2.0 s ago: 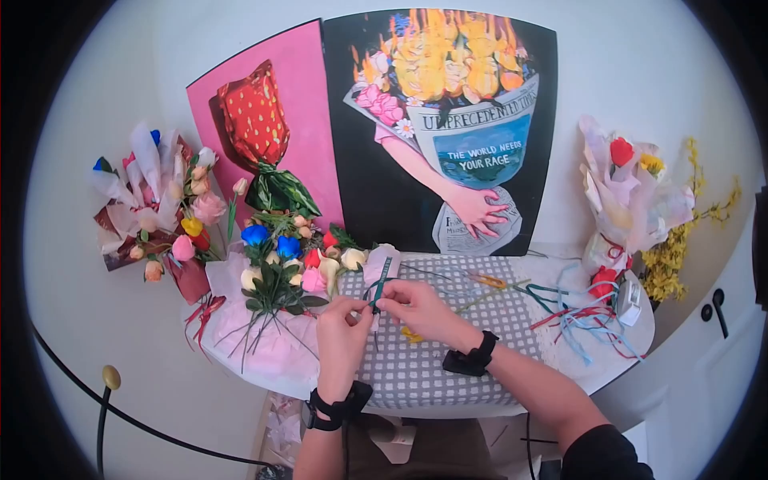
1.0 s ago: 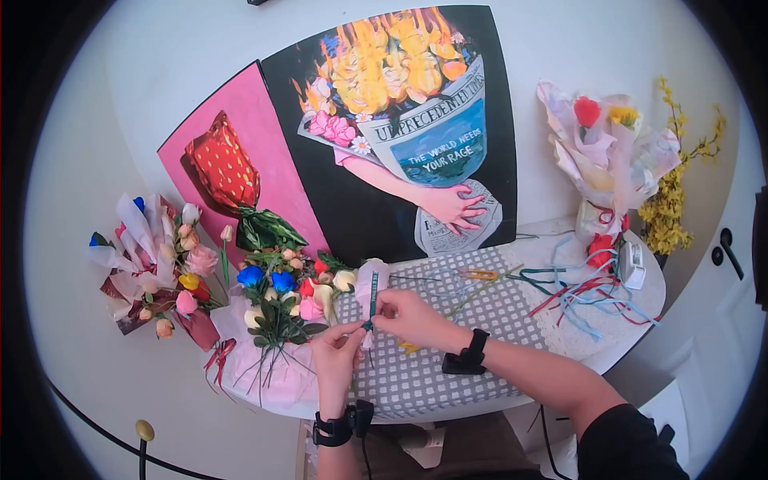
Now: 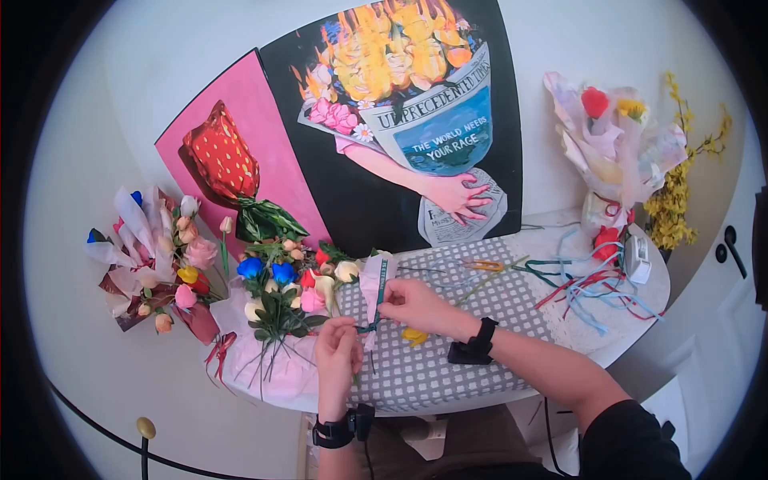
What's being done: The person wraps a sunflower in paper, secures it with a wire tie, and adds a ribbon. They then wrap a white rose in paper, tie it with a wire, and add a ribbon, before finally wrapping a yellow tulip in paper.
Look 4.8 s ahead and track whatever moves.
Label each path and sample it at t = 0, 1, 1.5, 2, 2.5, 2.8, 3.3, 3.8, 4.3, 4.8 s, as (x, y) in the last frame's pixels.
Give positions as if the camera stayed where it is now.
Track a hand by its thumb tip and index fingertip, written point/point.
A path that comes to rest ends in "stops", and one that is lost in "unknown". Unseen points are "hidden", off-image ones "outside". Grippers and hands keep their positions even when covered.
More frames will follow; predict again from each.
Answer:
white rose wrapped in pink paper: (374, 280) (378, 280) (380, 281) (380, 279) (384, 278) stops
left hand: (354, 329)/(352, 321) (361, 342)/(357, 333) (363, 345)/(356, 345) (350, 344)/(352, 347) (362, 331)/(353, 308) (360, 336)/(344, 314) (357, 346)/(361, 348) (362, 334)/(358, 331) (350, 318)/(352, 319) (370, 329)/(372, 327)

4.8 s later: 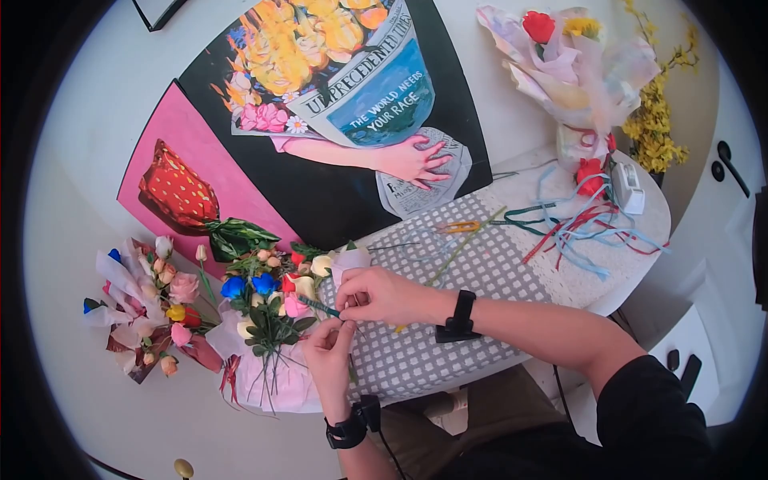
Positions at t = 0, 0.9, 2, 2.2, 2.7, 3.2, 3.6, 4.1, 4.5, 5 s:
left hand: (349, 324)/(351, 322) (334, 318)/(340, 316) (336, 319)/(336, 312) (344, 328)/(343, 320) (341, 329)/(343, 326) (340, 327)/(341, 320) stops

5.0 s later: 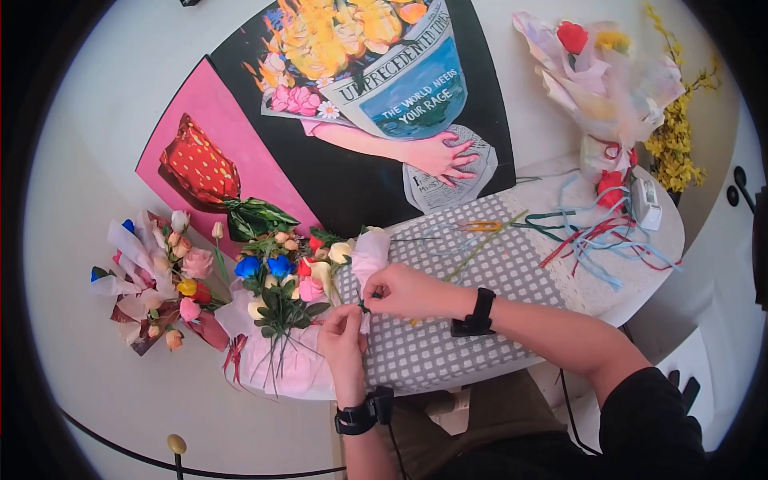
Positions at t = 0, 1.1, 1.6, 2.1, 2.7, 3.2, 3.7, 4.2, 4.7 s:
white rose wrapped in pink paper: (370, 256) (368, 260) (368, 260) (370, 260) (372, 265) (364, 271) (339, 260) (348, 232) (362, 164)
dark green ribbon: (364, 307) (364, 316) (370, 316) (376, 322) (379, 326) (371, 323) (374, 328) (366, 316) (352, 269)
left hand: (355, 308)/(358, 308) (356, 323)/(354, 325) (358, 331)/(358, 330) (380, 330)/(370, 331) (372, 339)/(370, 343) (365, 334)/(366, 337) (377, 344)/(372, 341) (371, 345)/(368, 336) (373, 341)/(372, 341)
right hand: (370, 305)/(373, 303) (377, 301)/(369, 296) (382, 299)/(378, 293) (378, 305)/(376, 301) (385, 305)/(380, 303) (369, 285)/(384, 286) (356, 291)/(357, 288) (358, 276)/(357, 268) (359, 227)/(359, 210)

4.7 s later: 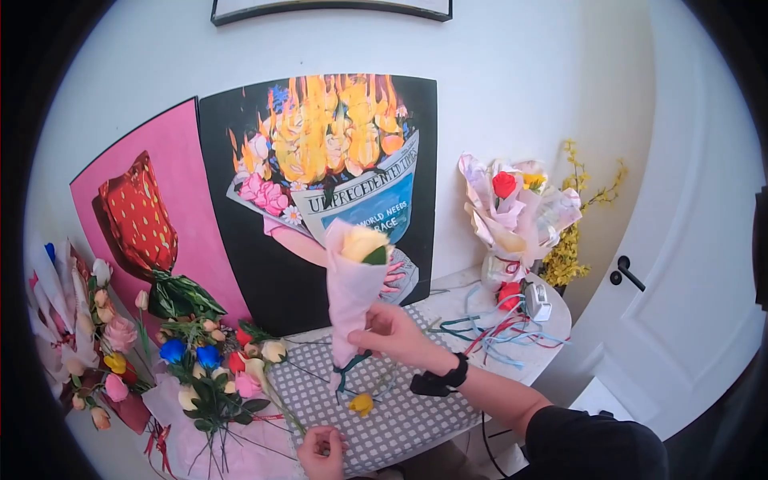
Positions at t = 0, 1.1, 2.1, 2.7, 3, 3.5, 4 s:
white rose wrapped in pink paper: (354, 283) (560, 161) (552, 173) (557, 168) (552, 154) (502, 169) (516, 169)
dark green ribbon: (343, 371) (551, 203) (542, 214) (543, 212) (535, 196) hidden hidden
right hand: (353, 337)/(344, 321) (551, 180)/(554, 184) (545, 193)/(547, 195) (546, 188)/(546, 194) (542, 175)/(545, 181) (518, 197)/(524, 199) (520, 198)/(525, 207)

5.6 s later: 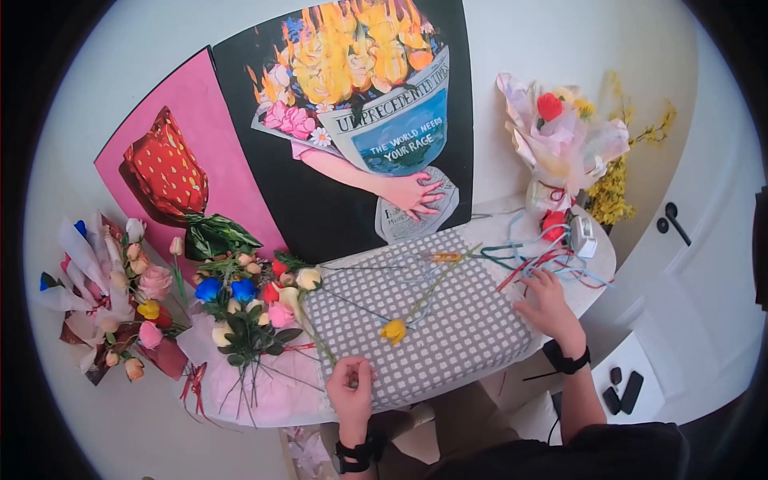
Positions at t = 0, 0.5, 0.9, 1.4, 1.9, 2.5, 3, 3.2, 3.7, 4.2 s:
yellow tulip: (394, 330) (394, 330) (406, 351) (419, 353) (479, 345) (410, 351) (404, 357) (403, 357) (401, 357) (398, 367)
bunch of blue, pink and cream roses: (247, 320) (247, 320) (247, 320) (247, 320) (247, 320) (247, 320) (247, 322) (248, 318) (244, 306) (272, 296)
left hand: (364, 362)/(365, 363) (365, 363)/(367, 365) (367, 364)/(368, 365) (368, 360)/(369, 362) (367, 363)/(368, 364) (217, 400)/(208, 391) (244, 341)/(226, 348) (258, 325)/(232, 339) (260, 327)/(237, 326) (306, 313)/(261, 304)
right hand: (518, 304)/(523, 280) (414, 365)/(404, 320) (420, 367)/(406, 338) (451, 347)/(441, 330) (477, 327)/(477, 320) (437, 334)/(431, 328) (435, 341)/(429, 334) (438, 343)/(431, 335) (440, 341)/(434, 334) (433, 348)/(431, 342)

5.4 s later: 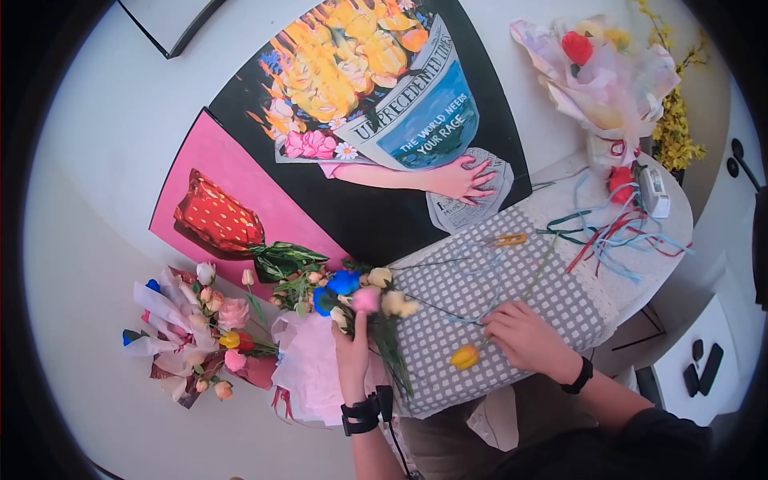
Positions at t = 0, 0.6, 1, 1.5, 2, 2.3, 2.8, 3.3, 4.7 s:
yellow tulip: (464, 356) (505, 348) (484, 331) (507, 355) stops
bunch of blue, pink and cream roses: (360, 307) (376, 306) (373, 310) (349, 321) (341, 325) (347, 328) (345, 331) (346, 329) (285, 375)
light blue ribbon: (486, 281) (486, 281) (486, 281) (486, 281) (466, 284) (467, 273) (638, 146) (652, 129) hidden
left hand: (357, 314)/(338, 315) (393, 316)/(354, 311) (385, 326)/(352, 313) (360, 339)/(343, 325) (353, 346)/(347, 333) (356, 351)/(350, 338) (354, 353)/(353, 342) (352, 352)/(353, 343) (299, 390)/(302, 374)
right hand: (497, 341)/(493, 336) (546, 325)/(526, 315) (524, 318)/(508, 306) (466, 334)/(467, 321) (462, 320)/(467, 314) (473, 280)/(474, 274) (683, 135)/(680, 125) (663, 113)/(658, 106) (419, 274)/(417, 264)

